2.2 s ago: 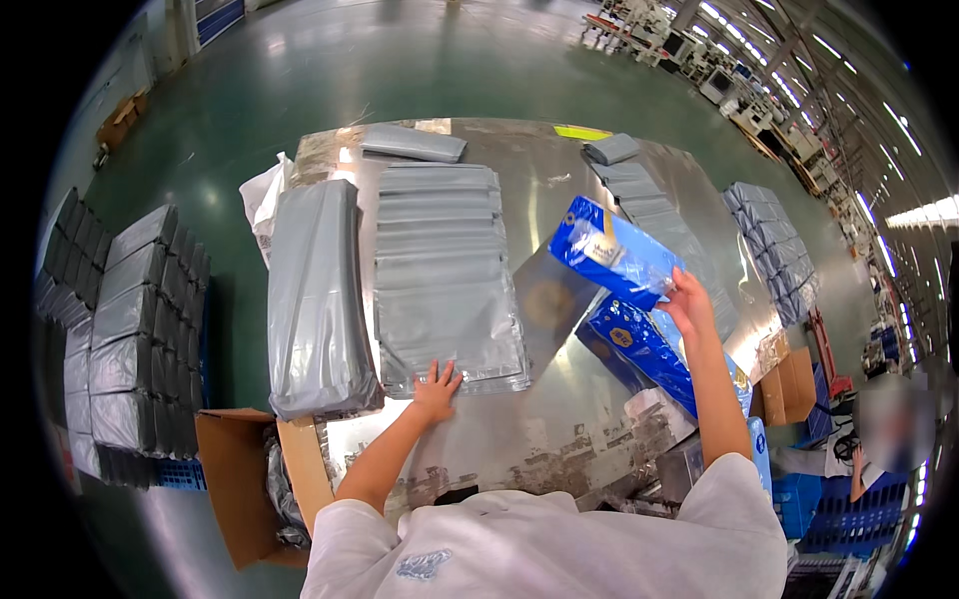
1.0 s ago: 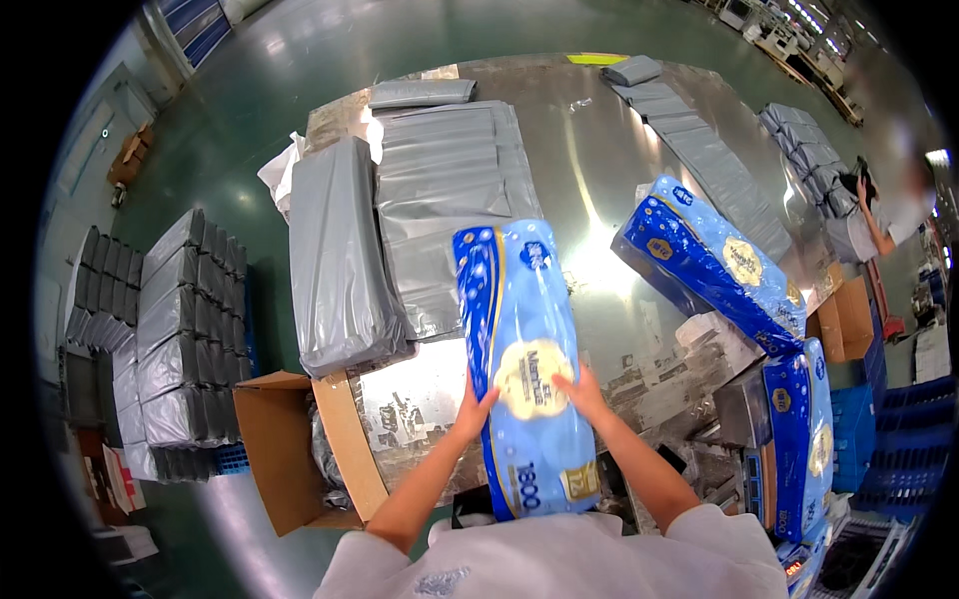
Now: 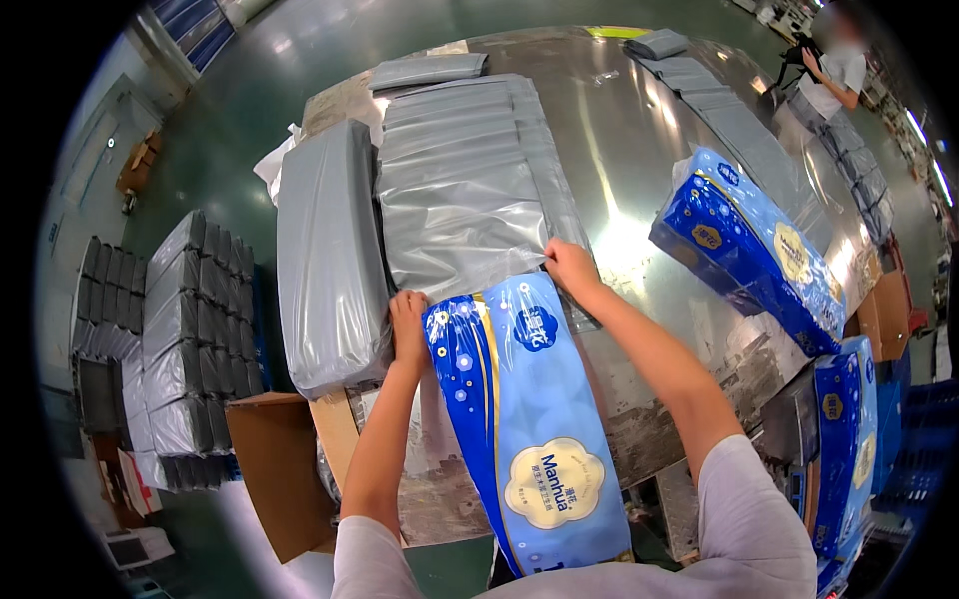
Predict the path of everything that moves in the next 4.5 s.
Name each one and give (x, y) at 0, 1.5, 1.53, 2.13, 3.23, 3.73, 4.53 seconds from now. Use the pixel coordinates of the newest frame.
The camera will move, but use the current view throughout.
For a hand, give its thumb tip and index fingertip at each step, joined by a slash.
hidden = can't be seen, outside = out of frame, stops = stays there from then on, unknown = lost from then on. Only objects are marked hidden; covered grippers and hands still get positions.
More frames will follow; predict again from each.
gray plastic mailer bag: (465, 210) (522, 299) (517, 307) (517, 311) (519, 300) (512, 262) (290, 244)
left hand: (426, 311)/(422, 300) (480, 477)/(471, 479) (479, 482)/(470, 488) (610, 465)/(607, 454) (484, 478)/(494, 461) (473, 384)/(482, 377) (253, 357)/(261, 355)
right hand: (550, 261)/(549, 259) (615, 449)/(624, 455) (618, 451)/(627, 458) (605, 460)/(603, 466) (630, 425)/(619, 414) (600, 340)/(587, 337) (336, 339)/(366, 312)

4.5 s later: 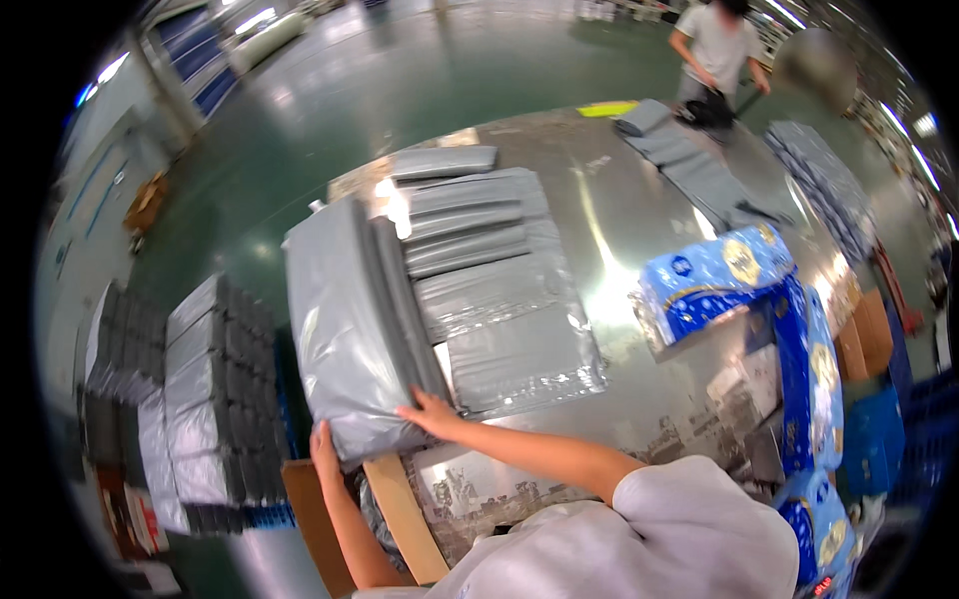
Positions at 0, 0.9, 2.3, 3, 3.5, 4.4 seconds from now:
blue toilet paper pack: (715, 280) (715, 280) (479, 373) (511, 395) (509, 430) (591, 399)
gray plastic mailer bag: (502, 322) (494, 289) (569, 322) (569, 322) hidden hidden
left hand: (324, 424)/(327, 420) (498, 321)/(495, 309) (455, 434)/(472, 429) (524, 540)/(524, 535) (459, 404)/(464, 395) (499, 316)/(497, 296)
right hand: (400, 410)/(418, 387) (664, 335)/(671, 353) (581, 439)/(573, 429) (593, 511)/(596, 505) (585, 455)/(585, 457) (642, 417)/(650, 387)

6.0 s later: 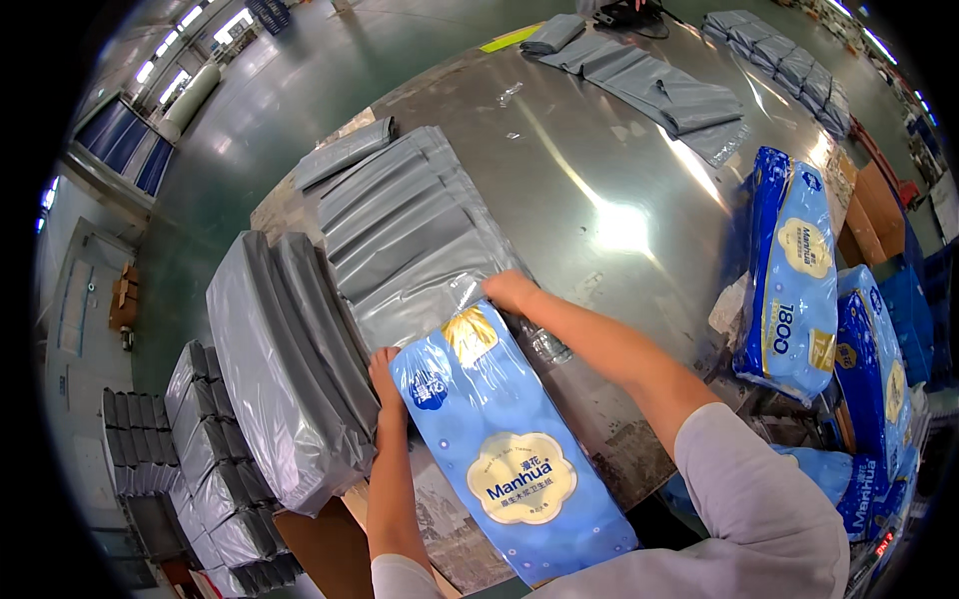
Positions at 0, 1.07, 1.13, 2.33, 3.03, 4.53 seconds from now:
blue toilet paper pack: (506, 457) (585, 540) (588, 534) hidden hidden hidden
gray plastic mailer bag: (420, 270) (506, 416) (508, 416) (473, 352) (476, 344) (430, 319)
left hand: (398, 355)/(396, 353) (526, 551)/(520, 549) (532, 552)/(526, 548) (594, 501)/(603, 481) outside (415, 457)/(397, 418)
right hand: (497, 292)/(497, 289) (638, 500)/(642, 493) (641, 505)/(644, 497) (604, 507)/(604, 502) (638, 447)/(636, 440) (541, 374)/(529, 365)

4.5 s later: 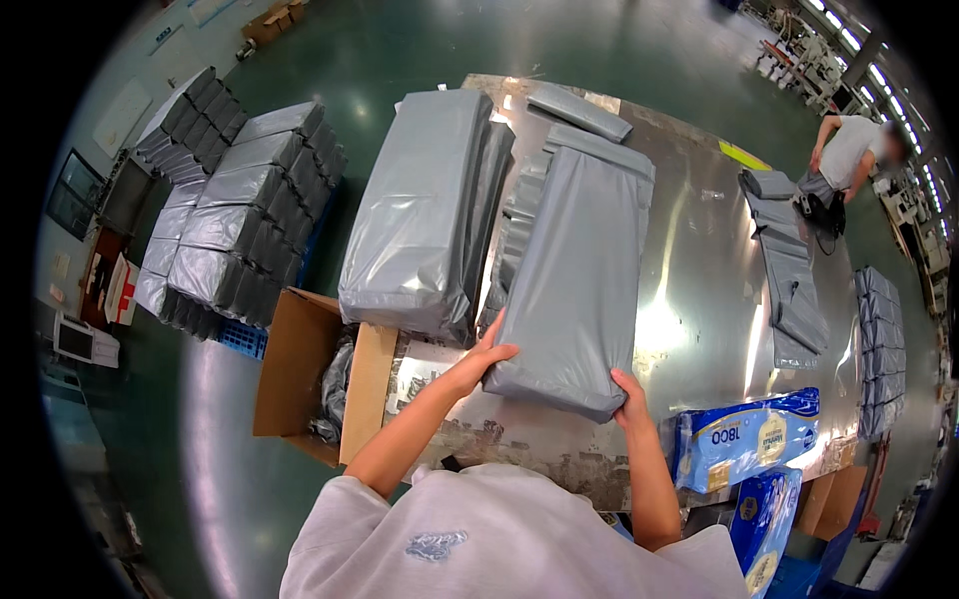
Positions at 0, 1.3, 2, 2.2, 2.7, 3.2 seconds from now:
blue toilet paper pack: (745, 439) (739, 401) (775, 342) (765, 299) (611, 361) (617, 374)
gray plastic mailer bag: (572, 282) (397, 184) stops
gray plastic mailer bag: hidden (682, 283) (671, 251) (674, 270) (594, 305) (553, 348)
left hand: (514, 351)/(503, 316) (579, 298)/(588, 273) (568, 295)/(564, 286) (549, 340)/(549, 329) (483, 359)/(491, 345) (543, 410)/(543, 399)
right hand: (614, 374)/(602, 362) (679, 444)/(676, 448) (755, 309)/(752, 323) (767, 279)/(763, 295) (546, 513)/(553, 510) (652, 432)/(633, 418)

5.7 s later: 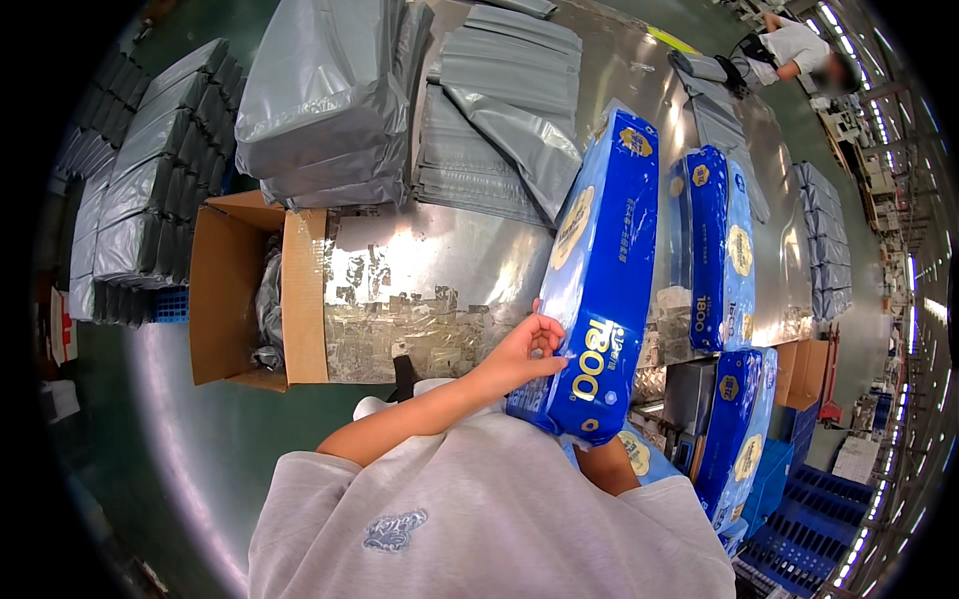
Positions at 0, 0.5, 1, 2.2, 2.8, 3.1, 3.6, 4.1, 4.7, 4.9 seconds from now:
blue toilet paper pack: (595, 270) (593, 270) (554, 262) (598, 276) (608, 230) (536, 188) (491, 195) stops
blue toilet paper pack: (718, 249) (718, 249) (718, 249) (718, 249) (718, 249) (718, 249) (726, 178) (661, 162) (638, 164) (638, 164)
blue toilet paper pack: (737, 437) (737, 437) (737, 437) (737, 437) (737, 437) (737, 437) (737, 437) (737, 437) (718, 256) (720, 219)
gray plastic mailer bag: (506, 127) (506, 127) (506, 127) (538, 87) (533, 109) (506, 77) (529, 55) (551, 53) (517, 56) (515, 54)
left hand: (559, 363)/(562, 339) (554, 359)/(555, 338) (494, 336)/(500, 316) (530, 149)/(536, 125) (442, 168)/(442, 166) (438, 162)/(442, 159) (429, 167)/(431, 159) stops

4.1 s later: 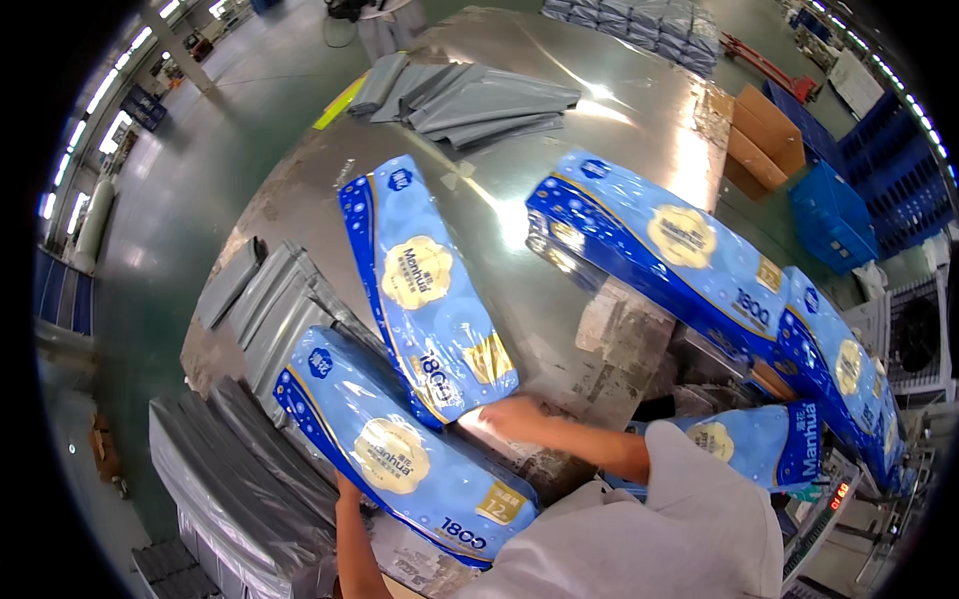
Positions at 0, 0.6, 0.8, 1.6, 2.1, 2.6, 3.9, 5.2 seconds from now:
blue toilet paper pack: (397, 449) (397, 449) (397, 449) (407, 440) (463, 504) (490, 506) (492, 492) hidden
blue toilet paper pack: (424, 289) (425, 292) (425, 292) (425, 292) (425, 292) (432, 279) (439, 268) (439, 268)
blue toilet paper pack: (659, 247) (581, 212) (537, 194) (491, 226) stops
gray plastic mailer bag: (285, 311) (280, 346) (277, 347) (293, 412) (320, 388) (336, 412) (333, 398) (389, 447)
left hand: (357, 461)/(351, 452) (359, 460)/(352, 453) (360, 458)/(352, 452) (362, 460)/(357, 454) (338, 454)/(324, 442) (383, 486)/(372, 474) (378, 475)/(380, 478) (544, 491)/(538, 488)
right hand: (493, 421)/(483, 420) (643, 252)/(679, 237) (564, 254)/(599, 229) (440, 452)/(438, 418) (521, 533)/(504, 494) (458, 403)/(458, 370) (434, 405)/(439, 400) (544, 483)/(540, 485)

